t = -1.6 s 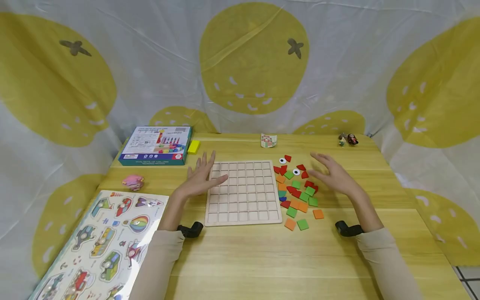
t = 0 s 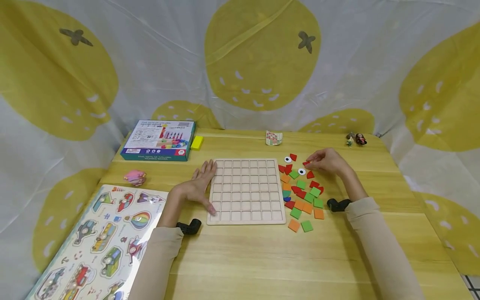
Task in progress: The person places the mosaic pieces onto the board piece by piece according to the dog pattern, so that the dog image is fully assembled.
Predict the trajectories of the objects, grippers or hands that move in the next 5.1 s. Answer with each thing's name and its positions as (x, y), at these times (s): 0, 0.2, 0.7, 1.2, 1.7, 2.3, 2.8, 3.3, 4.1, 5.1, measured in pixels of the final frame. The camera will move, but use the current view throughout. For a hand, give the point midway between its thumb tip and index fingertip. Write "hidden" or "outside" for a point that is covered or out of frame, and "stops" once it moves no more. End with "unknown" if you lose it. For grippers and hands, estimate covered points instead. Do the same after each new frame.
red quarter-circle tile: (306, 163) (306, 164) (304, 162) (307, 162) (305, 158) (252, 164) (244, 162) stops
right hand: (304, 165) (305, 165) (300, 163) (304, 164) (298, 160) (245, 164) (238, 163) (241, 163) (294, 171) (321, 187)

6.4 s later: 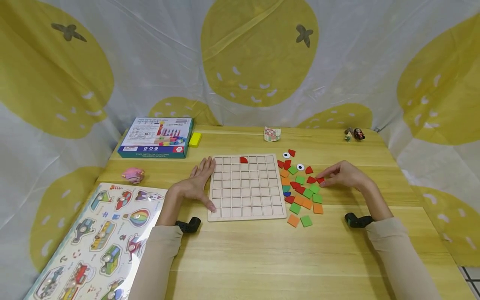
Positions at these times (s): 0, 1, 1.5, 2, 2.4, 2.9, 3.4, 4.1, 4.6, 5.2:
red quarter-circle tile: (320, 180) (316, 179) (311, 176) (243, 160) (228, 160) stops
orange square tile: (284, 173) (284, 173) (284, 173) (284, 173) (284, 173) (284, 173) (284, 173) (284, 173) (285, 173) (265, 163)
right hand: (315, 182) (314, 180) (307, 179) (240, 162) (223, 162) (221, 162) (230, 157) (282, 175) (281, 174) (260, 164)

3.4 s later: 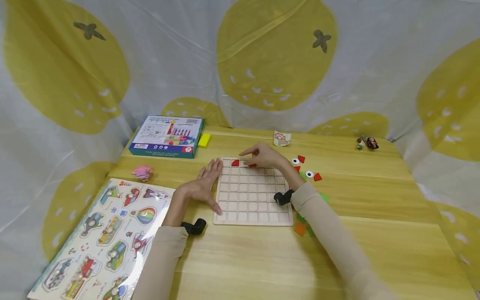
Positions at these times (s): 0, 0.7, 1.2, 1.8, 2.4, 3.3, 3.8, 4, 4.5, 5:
orange square tile: (293, 179) (293, 179) (294, 179) (274, 168) (243, 163) stops
round eye tile: (310, 174) (310, 174) (310, 174) (310, 174) (310, 174) (310, 174) (311, 173) (308, 170) (240, 169) (236, 170)
right hand: (238, 159) (291, 180) (290, 180) (269, 168) (239, 163) (305, 172) (306, 175) (302, 171) (236, 171) (230, 170)

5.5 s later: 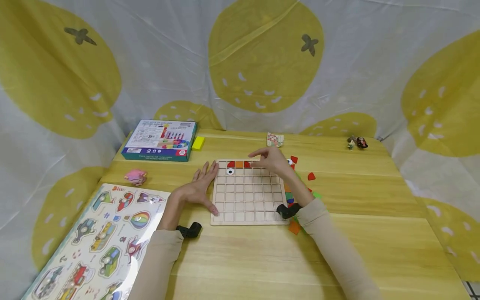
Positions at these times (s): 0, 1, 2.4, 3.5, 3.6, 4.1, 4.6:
red triangle tile: (292, 167) (292, 167) (297, 164) (239, 173) stops
right hand: (245, 161) (297, 167) (293, 166) (234, 172) (236, 171) (296, 169) (307, 177)

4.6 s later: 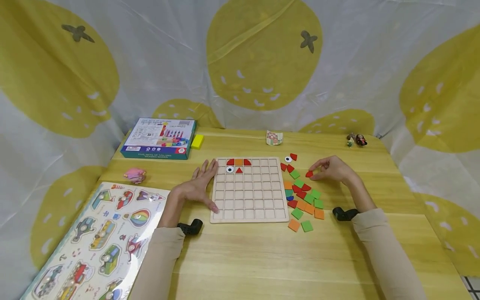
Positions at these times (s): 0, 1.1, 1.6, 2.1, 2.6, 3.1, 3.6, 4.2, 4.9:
red quarter-circle tile: (309, 174) (221, 169) stops
round eye tile: (288, 159) hidden hidden hidden (288, 159) (286, 157) (249, 170) stops
right hand: (307, 174) (217, 170) (216, 171) (261, 157) (286, 161) (279, 160) (244, 170) (251, 163) (289, 159)

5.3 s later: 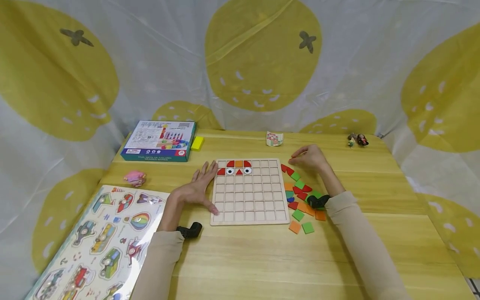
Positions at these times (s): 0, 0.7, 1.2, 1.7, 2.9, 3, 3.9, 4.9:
red quarter-circle tile: (293, 157) (296, 166) (299, 167) (296, 166) (255, 171) stops
green square tile: (295, 177) (295, 177) (295, 177) (295, 177) hidden hidden (297, 174) (225, 179)
right hand: (287, 160) (292, 167) (295, 166) (291, 167) (249, 171) (250, 170) (294, 175) (223, 180)

